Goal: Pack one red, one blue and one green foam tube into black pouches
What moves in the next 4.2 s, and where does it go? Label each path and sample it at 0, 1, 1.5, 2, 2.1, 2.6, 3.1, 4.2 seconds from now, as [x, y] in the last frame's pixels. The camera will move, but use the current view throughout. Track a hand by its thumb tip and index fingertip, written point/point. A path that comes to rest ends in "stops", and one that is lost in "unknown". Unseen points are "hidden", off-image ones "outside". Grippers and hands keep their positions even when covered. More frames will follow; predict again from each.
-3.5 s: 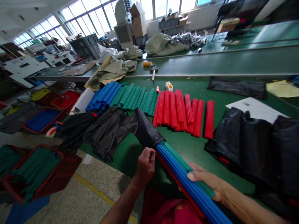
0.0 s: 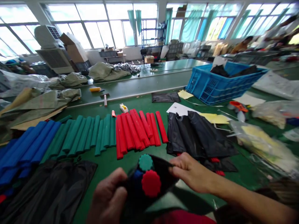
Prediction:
black drawstring pouch: [147, 190] [197, 126] [179, 126] stops
bundle of red, blue and green foam tubes: [147, 175] [211, 149] [207, 152] hidden hidden hidden hidden hidden
bundle of red, blue and green foam tubes: hidden hidden hidden hidden hidden [117, 132] [102, 136] [83, 136]
left hand: [128, 187]/[125, 193] [203, 144]/[202, 142] [165, 158]/[168, 159] [91, 163]/[97, 161] [85, 163]/[90, 162] [118, 151]/[119, 152] [96, 141]/[98, 145] [75, 146]/[72, 146]
right hand: [172, 175]/[184, 183] [216, 142]/[217, 144] unknown

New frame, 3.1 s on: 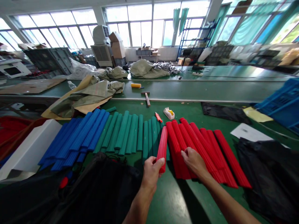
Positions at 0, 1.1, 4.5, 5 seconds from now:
bundle of red, blue and green foam tubes: [162, 148] [138, 139] hidden hidden
black drawstring pouch: hidden hidden [259, 97] outside
left hand: [163, 158]/[162, 163] [135, 152]/[129, 150] [257, 135]/[241, 132] outside
right hand: [180, 150]/[184, 155] [135, 136]/[134, 143] unknown

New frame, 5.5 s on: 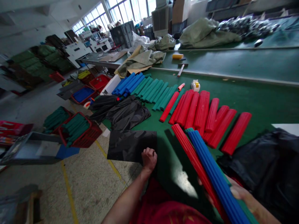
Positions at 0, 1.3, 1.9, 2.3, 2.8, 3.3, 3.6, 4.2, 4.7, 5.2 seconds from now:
bundle of red, blue and green foam tubes: [210, 175] [234, 205] [233, 205] [239, 210] [236, 221] [198, 192] [184, 194] [168, 183] [172, 186] [175, 159]
black drawstring pouch: [132, 146] [164, 134] [180, 130] [182, 137] [182, 153] [182, 149] [170, 147] [160, 146] [155, 133] [164, 167]
left hand: [154, 153]/[155, 153] [190, 148]/[192, 151] [179, 160]/[182, 163] [208, 179]/[209, 182] [216, 192]/[216, 199] [177, 163]/[176, 168] [162, 172]/[163, 174] [150, 163]/[150, 166] [150, 152]/[150, 159] [155, 143]/[154, 149]
right hand: [229, 185]/[207, 179] outside/[217, 194] [237, 206]/[216, 188] [229, 195]/[209, 175] [213, 186]/[207, 182] unknown

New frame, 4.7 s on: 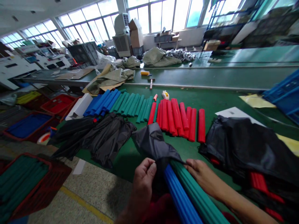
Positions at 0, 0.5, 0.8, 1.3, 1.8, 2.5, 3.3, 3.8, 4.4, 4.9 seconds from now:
bundle of red, blue and green foam tubes: [186, 192] [180, 164] [177, 161] [208, 115] outside hidden hidden hidden hidden hidden
black drawstring pouch: [155, 147] [171, 167] [171, 162] [177, 136] [268, 115] [257, 152] [247, 148] stops
blue plastic crate: [285, 96] [285, 96] [285, 96] [285, 96] [285, 96] [285, 96] outside outside outside outside
left hand: [157, 168]/[158, 175] [162, 156]/[160, 163] [160, 143]/[156, 150] [198, 95]/[190, 100] outside [290, 165]/[286, 169] unknown
right hand: [183, 167]/[192, 177] [189, 164]/[200, 173] [198, 159]/[209, 166] [240, 121]/[254, 129] outside outside outside outside outside outside

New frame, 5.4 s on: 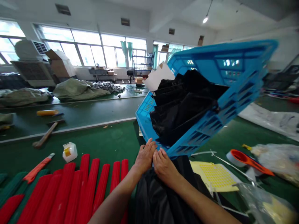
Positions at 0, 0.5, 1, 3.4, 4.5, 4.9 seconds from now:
blue plastic crate: [206, 100] [157, 109] [163, 112] hidden hidden hidden
pile of black pouches: [182, 107] [167, 112] [154, 136] [154, 143] stops
white cardboard sheets: [158, 77] [126, 117] [131, 121] [134, 129] stops
small stack of black pouches: hidden [150, 163] [121, 173] [103, 179] hidden hidden
left hand: [154, 153]/[159, 148] [137, 183]/[138, 170] [107, 182]/[113, 175] unknown
right hand: [155, 163]/[152, 154] [158, 166]/[155, 166] [151, 175]/[149, 170] [92, 208]/[92, 173] unknown

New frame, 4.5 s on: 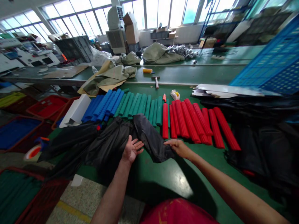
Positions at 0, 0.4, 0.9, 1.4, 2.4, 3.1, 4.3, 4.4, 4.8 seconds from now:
small stack of black pouches: [150, 138] [154, 142] [133, 142] [129, 145] [125, 144] [125, 144] [125, 144] [125, 144] [125, 147]
bundle of red, blue and green foam tubes: [165, 121] [165, 121] [165, 121] [166, 118] [154, 110] [158, 113] [165, 111] [167, 117] [180, 134]
left hand: [130, 135]/[138, 138] [151, 135]/[148, 142] [127, 147]/[128, 153] [118, 146]/[110, 147] [155, 127]/[152, 125] [102, 108]/[99, 110] [174, 125]/[165, 124] [169, 128]/[161, 126] [151, 158]/[148, 155]
right hand: [171, 146]/[164, 145] [173, 152]/[175, 147] [163, 141]/[164, 137] [162, 131]/[168, 130] [153, 117]/[153, 123] [164, 118]/[157, 117] [166, 119]/[163, 123] [169, 120]/[164, 125] [187, 143]/[178, 142]

